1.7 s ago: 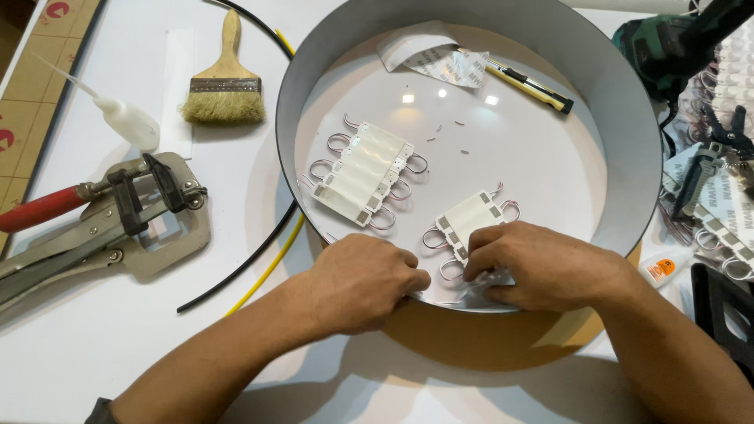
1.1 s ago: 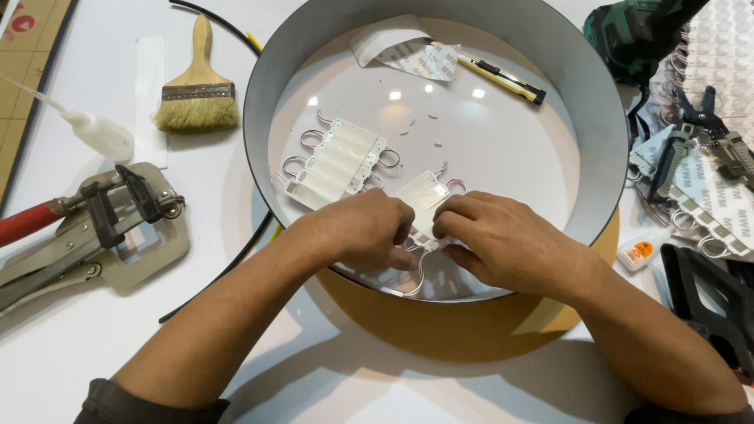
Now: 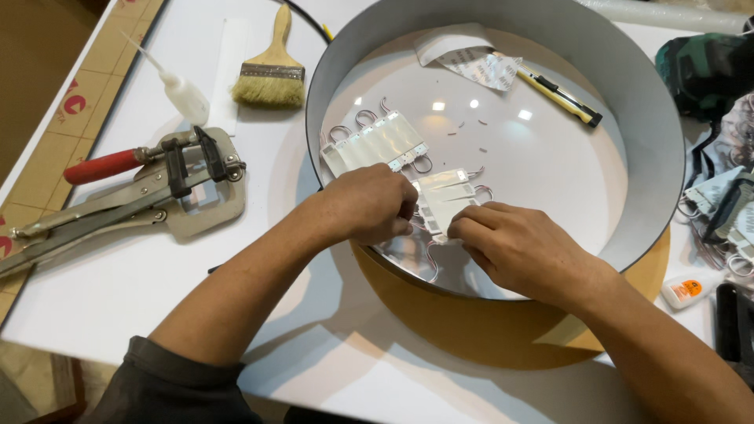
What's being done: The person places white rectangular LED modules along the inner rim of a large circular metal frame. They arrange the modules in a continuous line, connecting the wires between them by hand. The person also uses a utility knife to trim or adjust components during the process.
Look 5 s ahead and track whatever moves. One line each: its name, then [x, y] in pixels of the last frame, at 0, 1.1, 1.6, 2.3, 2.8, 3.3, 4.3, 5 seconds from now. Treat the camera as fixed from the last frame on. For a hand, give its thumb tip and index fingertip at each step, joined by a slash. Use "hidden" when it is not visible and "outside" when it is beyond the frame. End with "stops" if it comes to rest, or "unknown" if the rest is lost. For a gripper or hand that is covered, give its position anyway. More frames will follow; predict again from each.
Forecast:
string of white LED modules: [448, 198] [401, 194] [408, 199] [428, 197] [443, 221] [454, 220] [443, 233] [439, 232]
left hand: [410, 225]/[403, 217] [368, 222]/[360, 201] [384, 272]/[354, 280] [378, 266]/[380, 270] [372, 271]/[376, 273] [375, 264]/[372, 270] [364, 259]/[371, 265] [368, 262]/[360, 268]
right hand: [463, 243]/[465, 242] [425, 260]/[404, 257] [423, 259]/[409, 245] [472, 275]/[450, 267] [491, 312]/[462, 282] [477, 296]/[456, 277] [443, 300]/[410, 304] [422, 297]/[398, 303]

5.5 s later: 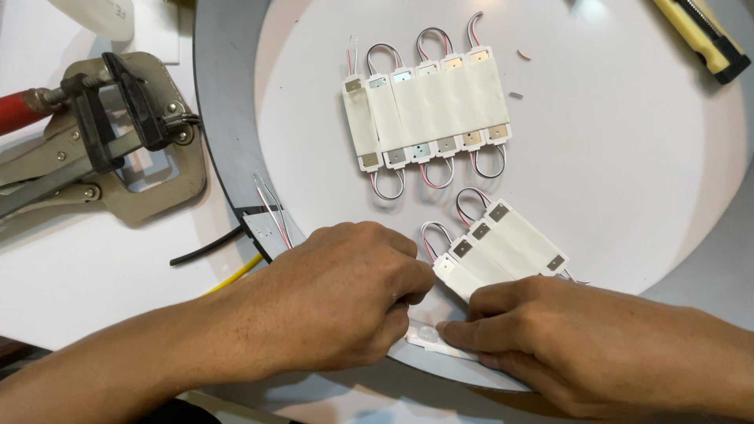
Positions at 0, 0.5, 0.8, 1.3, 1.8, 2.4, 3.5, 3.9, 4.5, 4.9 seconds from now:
large round metal frame: [495, 112] [495, 112] [495, 112] [495, 112] [495, 112] [495, 112] [521, 83] [532, 76] [526, 75] [533, 67]
left hand: [392, 307]/[379, 312] [394, 307]/[390, 311] [404, 348]/[427, 338] [400, 343]/[431, 348] [387, 347]/[434, 342] [395, 361]/[431, 333] [251, 92]/[227, 44] [257, 91]/[239, 30] [259, 161]/[226, 71] [232, 163]/[249, 98]
right hand: [468, 355]/[428, 350] [475, 363]/[427, 350] [474, 368]/[438, 374] [482, 362]/[484, 383] outside/[453, 362] [491, 393]/[461, 345] [528, 351]/[520, 346] [516, 352]/[486, 333] [560, 274]/[566, 188] [553, 265]/[542, 236]

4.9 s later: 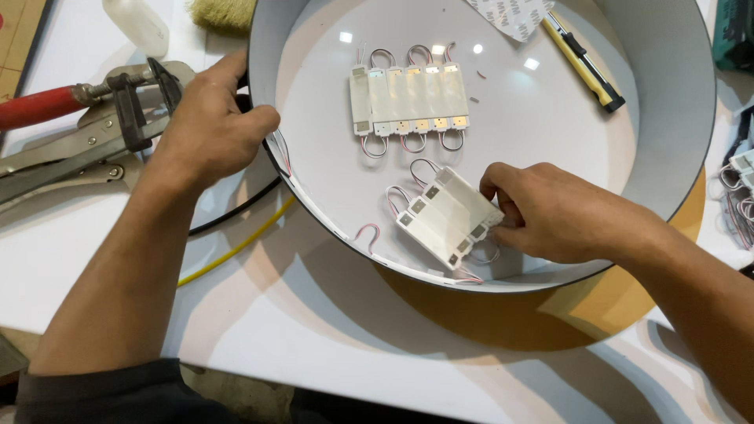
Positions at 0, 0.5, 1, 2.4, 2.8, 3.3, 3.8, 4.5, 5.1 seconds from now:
large round metal frame: [481, 82] [460, 90] [464, 92] [453, 52] [457, 38] [437, 31] [401, 6] [459, 61] [473, 69]
yellow and black utility knife: [583, 62] [583, 62] [583, 62] hidden [543, 39] [580, 44] [663, 227] [685, 313] [685, 313]
string of white LED modules: [449, 218] [435, 224] [437, 234] [509, 191] [536, 201] stops
left hand: [265, 116]/[284, 78] [279, 120]/[238, 24] [275, 15]/[263, 28] [150, 58]/[190, 69] [149, 57]/[186, 54] [156, 51]/[190, 55] [125, 28]/outside [164, 81]/[186, 53] [177, 81]/[204, 79]
right hand: [495, 228]/[489, 211] [482, 228]/[482, 204] [468, 259]/[463, 191] [494, 172]/[504, 135] [519, 123]/[551, 95] [573, 74]/[597, 49] [662, 262]/[670, 241] [409, 304]/[419, 269] [417, 250]/[403, 274]

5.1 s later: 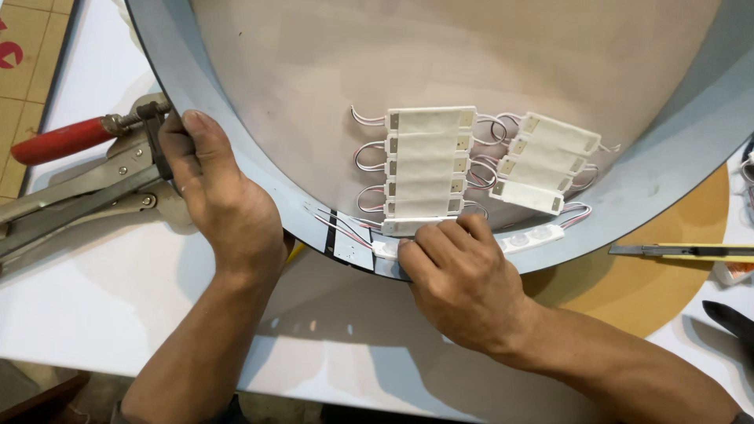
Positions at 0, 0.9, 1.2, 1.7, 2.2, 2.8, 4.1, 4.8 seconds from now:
large round metal frame: [454, 65] [454, 53] [441, 54] [449, 58] [456, 62] [426, 75] [440, 59] [429, 49]
left hand: [188, 121]/[210, 118] [190, 110]/[205, 97] [185, 111]/[200, 93] [191, 115]/[208, 109] [190, 117]/[208, 112] [170, 122]/[191, 143] [185, 87]/[197, 85] [180, 91]/[196, 102]
right hand: [433, 243]/[424, 270] [419, 232]/[427, 269] [423, 231]/[422, 259] [438, 233]/[426, 259] [381, 253]/[417, 252] [516, 229]/[519, 259] [510, 224]/[505, 257] [509, 227]/[502, 251]

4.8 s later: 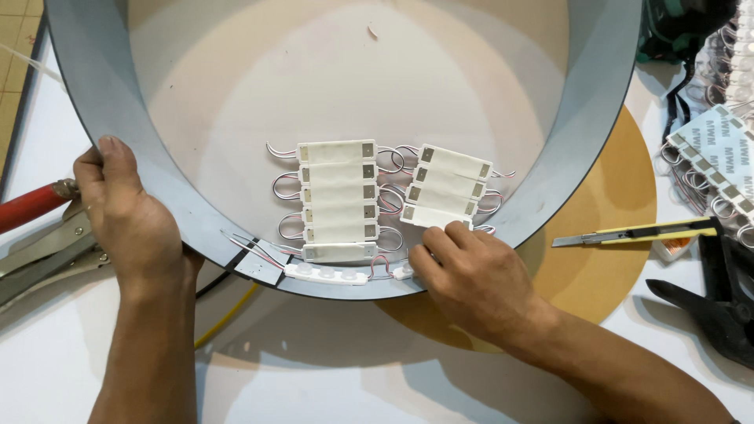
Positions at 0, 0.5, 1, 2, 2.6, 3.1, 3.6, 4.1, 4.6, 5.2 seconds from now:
large round metal frame: [348, 88] [350, 96] [360, 93] [427, 147] stops
string of white LED modules: [447, 187] [447, 187] [447, 187] [431, 285] [459, 261] [469, 250] [475, 247] stops
block of six white LED modules: [338, 199] [338, 199] [338, 199] [338, 199] [338, 199] [354, 197] [330, 123] [333, 121] [329, 104] [327, 110]
left hand: [104, 144]/[125, 152] [99, 143]/[123, 149] [91, 142]/[118, 153] [234, 96]/[243, 100] [355, 228]/[323, 126] [351, 247]/[366, 111] [305, 164]/[312, 174] [323, 190]/[326, 167] [338, 194]/[328, 151] [330, 168]/[321, 165]
right hand: [445, 246]/[440, 270] [433, 252]/[436, 281] [394, 263]/[417, 287] [464, 297]/[468, 259] [485, 266]/[470, 237] [493, 264]/[477, 224] [496, 267]/[474, 219] [495, 268]/[477, 222] stops

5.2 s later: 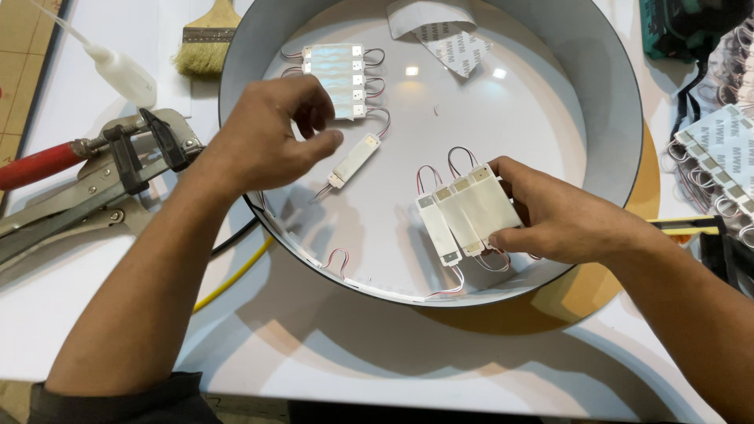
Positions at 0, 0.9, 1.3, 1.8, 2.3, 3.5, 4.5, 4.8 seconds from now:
string of white LED modules: [468, 213] [528, 151] [519, 144] [511, 139] [533, 149] [530, 143] [532, 180] [533, 182]
left hand: [334, 136]/[325, 131] [442, 251]/[436, 213] [434, 244]/[445, 220] [435, 287]/[440, 250] [428, 276]/[427, 262] [416, 269]/[409, 275] [423, 278]/[416, 281] [417, 282]/[412, 282]
right hand: [487, 246]/[477, 205] [544, 201]/[535, 122] [550, 156]/[543, 99] [466, 238]/[451, 226] [496, 237]/[479, 221] [504, 248]/[480, 257] [528, 291]/[466, 291] [539, 293]/[467, 292]

